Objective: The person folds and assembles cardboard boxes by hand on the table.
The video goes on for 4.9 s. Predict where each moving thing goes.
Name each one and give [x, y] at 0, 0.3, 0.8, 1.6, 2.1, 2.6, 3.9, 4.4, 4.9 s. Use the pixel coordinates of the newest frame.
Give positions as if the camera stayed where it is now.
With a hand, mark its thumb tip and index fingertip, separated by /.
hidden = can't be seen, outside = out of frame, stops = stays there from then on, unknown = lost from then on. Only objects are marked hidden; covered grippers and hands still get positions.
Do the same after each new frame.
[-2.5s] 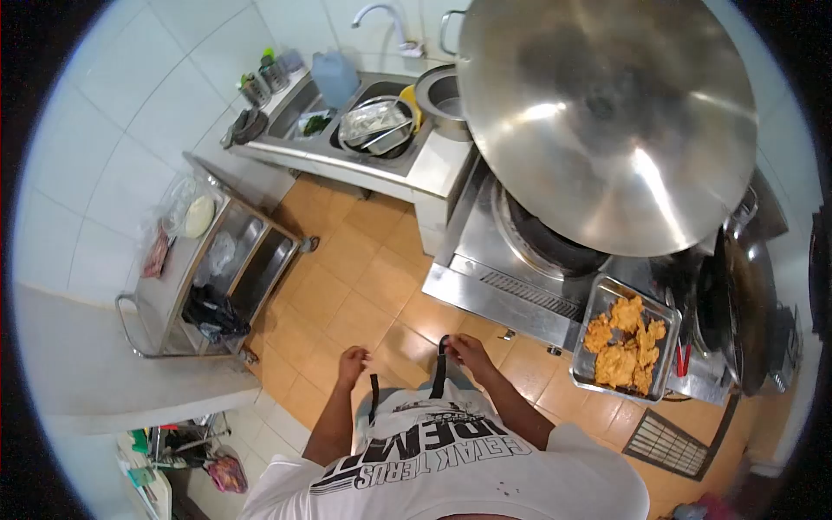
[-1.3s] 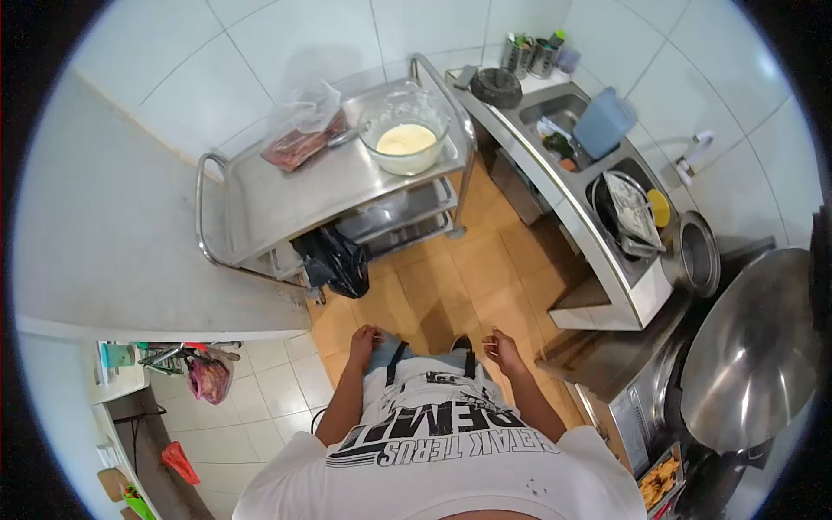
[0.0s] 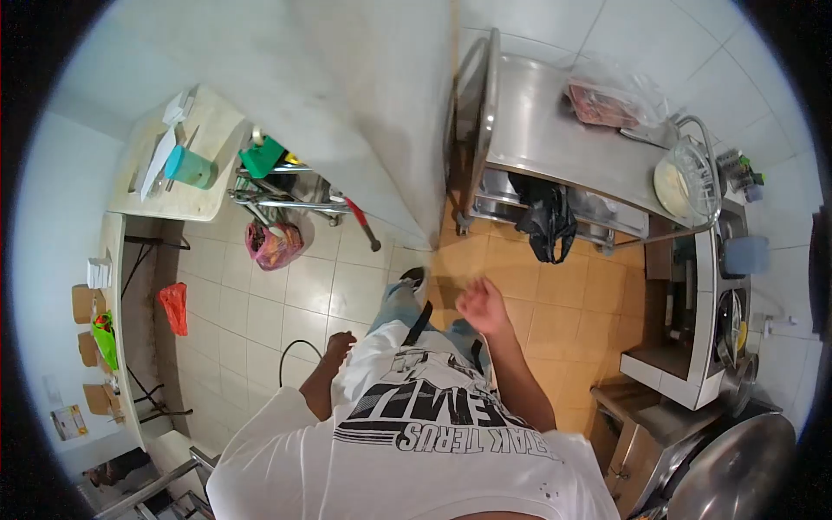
left hand: [352, 335]/[353, 339] [333, 280]/[335, 281] [291, 273]/[293, 275] [215, 300]/[219, 300] [176, 267]/[182, 269] [161, 253]/[164, 250] [135, 169]/[136, 167] [136, 170]/[137, 160] [135, 169]/[136, 160]
right hand: [483, 277]/[481, 285] [522, 317]/[518, 321] [362, 285]/[351, 290] [287, 354]/[290, 358] [225, 295]/[234, 298] [149, 223]/[154, 229] [149, 158]/[154, 161] [140, 167]/[147, 158] [139, 172]/[146, 157]

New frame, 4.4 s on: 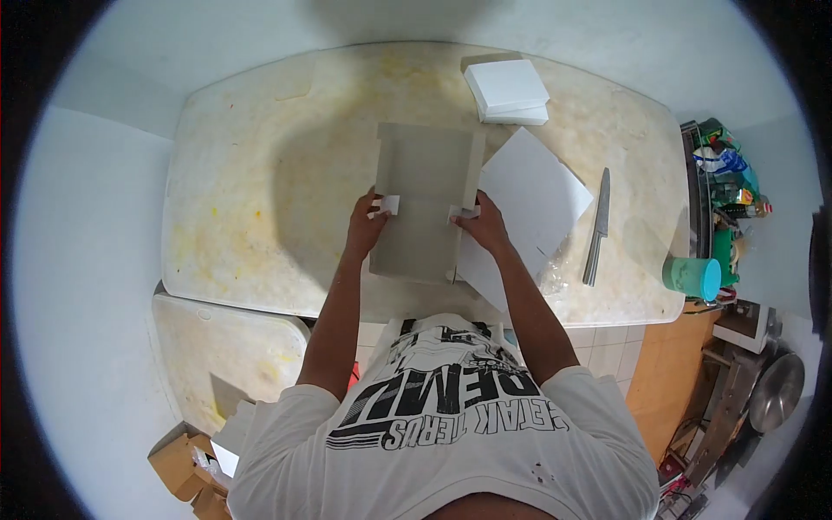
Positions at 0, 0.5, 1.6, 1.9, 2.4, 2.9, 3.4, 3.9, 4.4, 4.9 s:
small creased cardboard box with grey inside: [424, 203] [419, 215] [418, 226] [417, 232] [414, 242] [413, 239] [416, 240] [426, 249] [420, 257] [418, 260]
left hand: [388, 215]/[374, 185] [390, 213]/[377, 185] [382, 228]/[380, 202] [378, 245]/[384, 213] [379, 231]/[373, 212] [376, 234]/[376, 219] [380, 242]/[376, 223] [383, 248]/[382, 229] [378, 260]/[376, 239] [379, 253]/[377, 238]
right hand: [452, 218]/[468, 194] [450, 231]/[468, 192] [466, 225]/[462, 209] [457, 238]/[462, 216] [464, 239]/[460, 227] [459, 226]/[454, 228] [458, 226]/[455, 216] [466, 237]/[460, 224] [464, 251]/[461, 237] [462, 257]/[463, 237]

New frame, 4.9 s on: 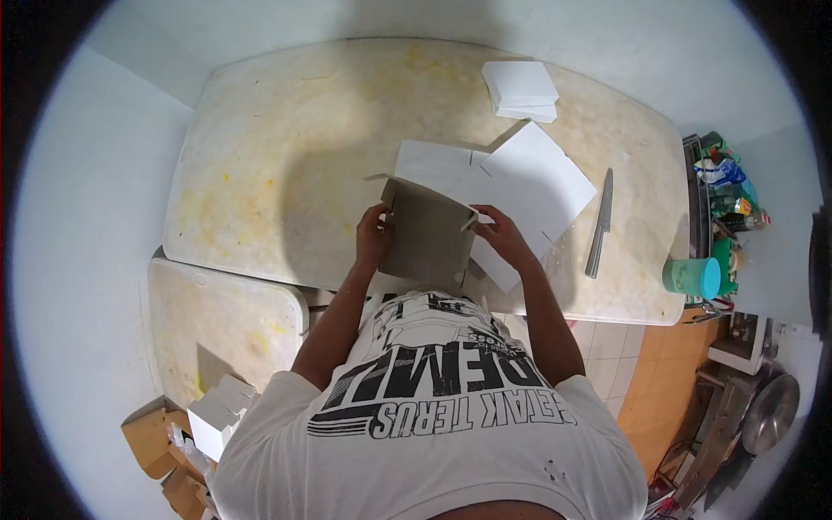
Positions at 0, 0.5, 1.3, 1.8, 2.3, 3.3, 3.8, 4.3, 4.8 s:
small creased cardboard box with grey inside: [426, 231] [424, 238] [428, 230] [426, 236] [434, 242] [458, 238] [434, 227] [420, 226] [427, 229]
left hand: [388, 223]/[387, 207] [387, 225]/[389, 212] [387, 228]/[386, 201] [375, 215]/[389, 201] [398, 250]/[387, 209] [462, 272]/[478, 228] [450, 259]/[467, 222] [457, 254]/[461, 213] [464, 269]/[466, 219]
right hand: [471, 224]/[472, 209] [472, 251]/[471, 220] [474, 216]/[462, 197] [477, 258]/[453, 220] [477, 256]/[475, 212] [474, 265]/[477, 242] [466, 234]/[467, 224] [469, 248]/[466, 231] [470, 252]/[466, 225]

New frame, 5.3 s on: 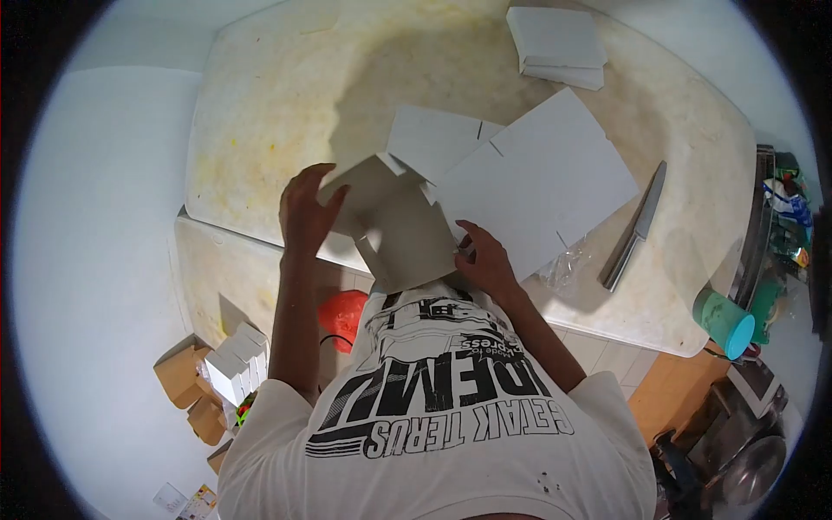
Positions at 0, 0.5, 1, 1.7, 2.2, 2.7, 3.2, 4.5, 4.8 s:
small creased cardboard box with grey inside: [393, 221] [382, 205] [392, 199] [401, 233] [404, 240] [405, 226] [405, 216] [396, 193] [403, 201]
left hand: [343, 188]/[331, 165] [344, 222]/[344, 215] [343, 207]/[349, 198] [345, 219]/[351, 209] [355, 230]/[356, 220] [357, 223]/[359, 209] [351, 236]/[356, 211] [360, 238]/[357, 222] [365, 253]/[364, 236]
right hand: [460, 258]/[461, 223] [434, 186]/[452, 156] [433, 187]/[444, 172] [456, 212]/[451, 201] [459, 221]/[446, 211] [457, 204]/[458, 197] [471, 215]/[481, 199] [359, 226]/[353, 217] [368, 234]/[360, 225]

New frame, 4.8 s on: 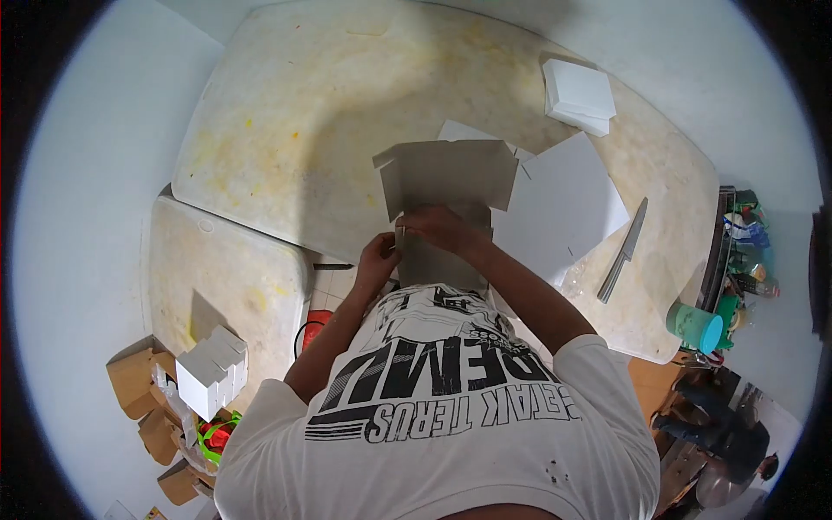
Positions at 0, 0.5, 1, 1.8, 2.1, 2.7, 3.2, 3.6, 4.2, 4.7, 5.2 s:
small creased cardboard box with grey inside: [446, 205] [450, 210] [418, 190] [333, 175] stops
large flat white-and-grey cardboard box blank: [558, 211] [558, 211] [558, 211] [569, 212] [547, 217] [572, 178] [490, 222] [490, 223] [484, 229] [498, 229] [505, 235]
left hand: [399, 251]/[397, 236] [399, 246]/[396, 229] [376, 193]/[373, 187] [347, 254]/[341, 249] [360, 297]/[357, 291] [415, 211]/[415, 196] [400, 216]/[394, 205] [386, 218]/[384, 212] [396, 228]/[383, 211] [399, 235]/[385, 224] [407, 250]/[382, 241]
right hand: [410, 231]/[402, 222] [414, 245]/[402, 228] [432, 253]/[424, 234] [571, 265]/[557, 243] [535, 279]/[518, 260] [642, 286]/[661, 257] [538, 286]/[544, 272] [538, 290]/[544, 278] [509, 308]/[508, 296] [547, 318]/[542, 305] [569, 317]/[565, 306]

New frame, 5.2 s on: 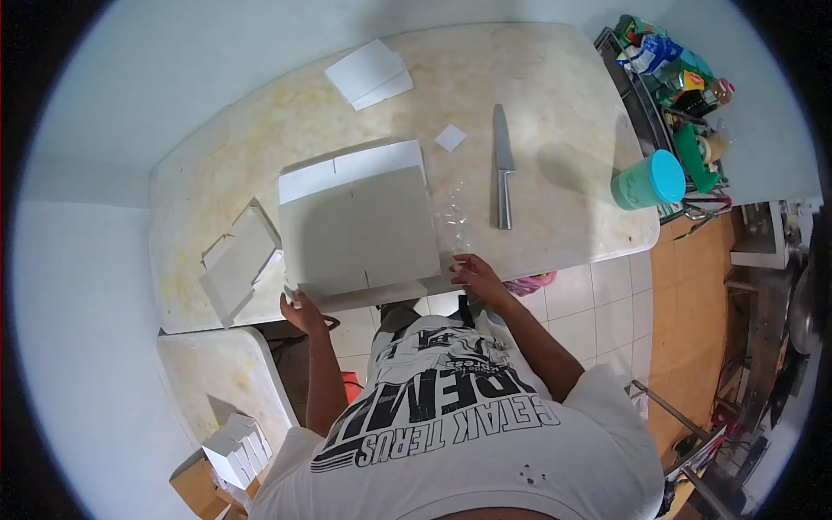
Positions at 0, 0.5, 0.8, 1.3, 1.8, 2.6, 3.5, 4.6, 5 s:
large flat white-and-grey cardboard box blank: [359, 233] [356, 235] [363, 234] [385, 235] [382, 232] [365, 232] [394, 221] [434, 221] [414, 215]
left hand: [298, 289]/[280, 292] [304, 268]/[284, 266] [302, 264]/[290, 263] [317, 263]/[303, 262] [314, 256]/[303, 256] [299, 263]/[293, 256] [328, 252]/[315, 248] [431, 231]/[413, 207] [352, 226]/[326, 216]
right hand: [457, 266]/[455, 258] [437, 267]/[441, 252] [439, 270]/[445, 252] [458, 268]/[469, 243] [448, 265]/[467, 242] [442, 246]/[464, 234] [472, 236]/[480, 226] [503, 254]/[498, 242] [490, 249]/[491, 232]

